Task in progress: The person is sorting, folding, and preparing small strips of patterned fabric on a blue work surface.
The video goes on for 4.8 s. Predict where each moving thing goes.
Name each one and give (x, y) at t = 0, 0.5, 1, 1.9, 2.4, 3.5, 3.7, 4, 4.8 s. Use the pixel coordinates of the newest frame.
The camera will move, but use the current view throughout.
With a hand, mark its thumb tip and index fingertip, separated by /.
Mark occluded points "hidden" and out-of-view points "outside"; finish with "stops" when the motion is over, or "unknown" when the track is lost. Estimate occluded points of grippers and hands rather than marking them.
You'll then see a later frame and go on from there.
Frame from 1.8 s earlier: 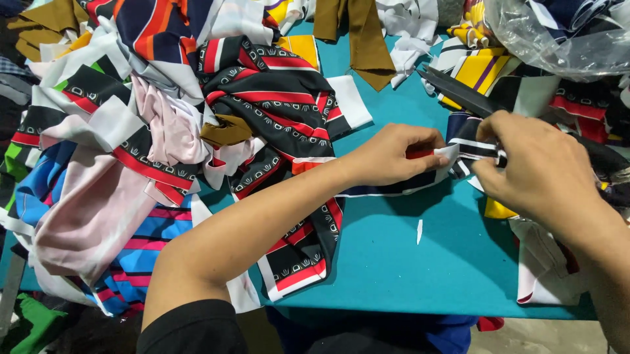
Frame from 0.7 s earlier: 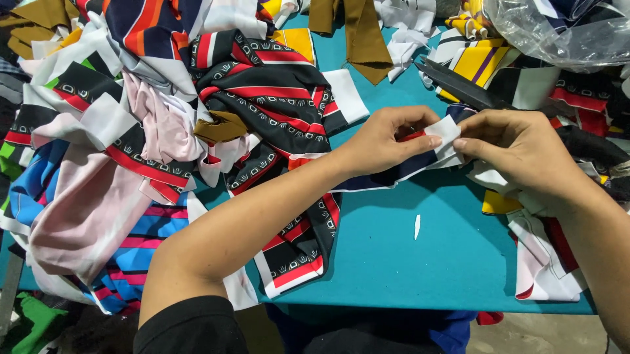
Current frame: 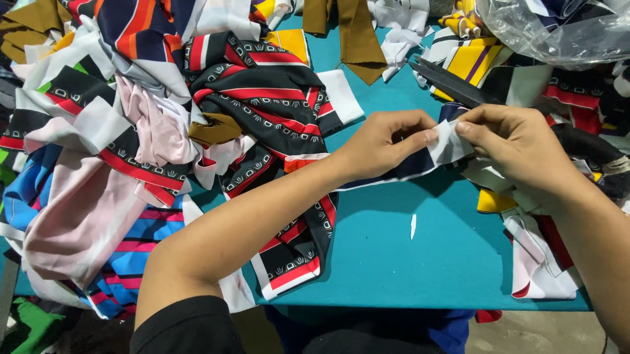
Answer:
navy and orange striped fabric strip: (411, 165) (415, 177) (422, 172) (415, 154) (430, 148) (431, 142) (428, 139) (428, 139) (442, 149)
left hand: (432, 137)/(443, 137) (440, 155)/(453, 150) (444, 148)/(435, 135) (437, 151)/(435, 142) (374, 171)/(346, 176) (339, 171)/(325, 171) (337, 162)/(316, 160) (337, 162)/(330, 137) (354, 192)/(352, 162)
right hand: (461, 130)/(452, 131) (457, 130)/(448, 131) (450, 145)/(442, 141) (484, 117)/(488, 111) (533, 104)/(539, 95) (534, 100)/(535, 98) (533, 99)/(536, 95) (536, 97)/(537, 93) (535, 92)/(536, 89)

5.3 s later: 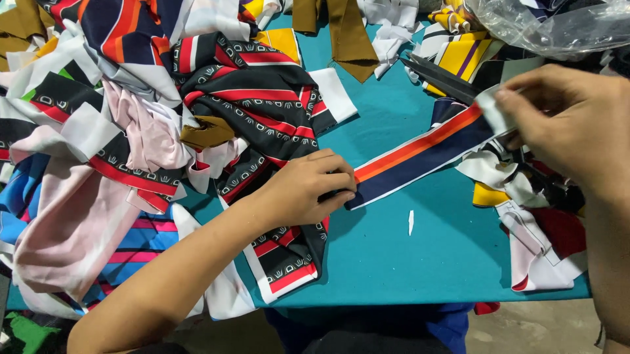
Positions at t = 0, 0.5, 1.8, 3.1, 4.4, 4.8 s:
navy and orange striped fabric strip: (423, 155) (370, 183) (390, 171) (373, 178) (408, 156) (407, 158)
left hand: (350, 200)/(356, 191) (340, 177)/(346, 164) (346, 198)/(358, 195) (354, 205)/(354, 198) (373, 173)/(376, 162) (369, 183)/(376, 181)
right hand: (496, 99)/(499, 91) (363, 173)/(356, 169) (419, 158)/(428, 156) (388, 167)/(387, 161) (435, 133)/(440, 130) (432, 135)/(435, 131)

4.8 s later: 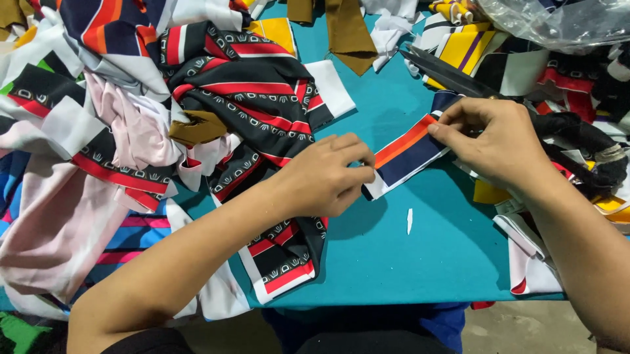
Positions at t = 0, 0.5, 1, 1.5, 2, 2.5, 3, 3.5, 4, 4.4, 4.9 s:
navy and orange striped fabric strip: (405, 155) (369, 176) (376, 176) (375, 167) (369, 170) (383, 187) (394, 189) (384, 165) (386, 164) (399, 161) (388, 170)
left hand: (366, 181)/(373, 179) (355, 149)/(361, 144) (359, 176)/(368, 175) (373, 170)/(384, 155) (351, 164)/(364, 159) (367, 196)/(392, 157) (407, 230)/(405, 140) (378, 166)/(387, 159) (380, 180)/(374, 156) (385, 185)/(390, 180) (372, 173)/(380, 164)
right hand: (431, 131)/(434, 127) (377, 169)/(374, 166) (392, 164)/(393, 163) (390, 160)/(386, 153) (389, 184)/(384, 186) (402, 188)/(398, 193) (406, 168)/(396, 172) (414, 144)/(404, 133) (403, 151)/(395, 139) (411, 143)/(401, 131) (395, 175)/(386, 162)

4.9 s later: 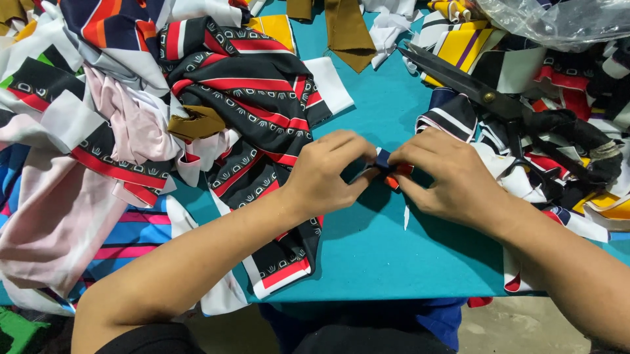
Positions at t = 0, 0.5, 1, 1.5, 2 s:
left hand: (371, 170)/(379, 161) (374, 178)/(378, 170) (385, 172)/(391, 144) (368, 168)/(371, 155) (380, 171)/(379, 160)
right hand: (394, 172)/(385, 159) (403, 158)/(399, 151) (395, 161)/(392, 148) (393, 165)/(387, 151) (397, 169)/(386, 155)

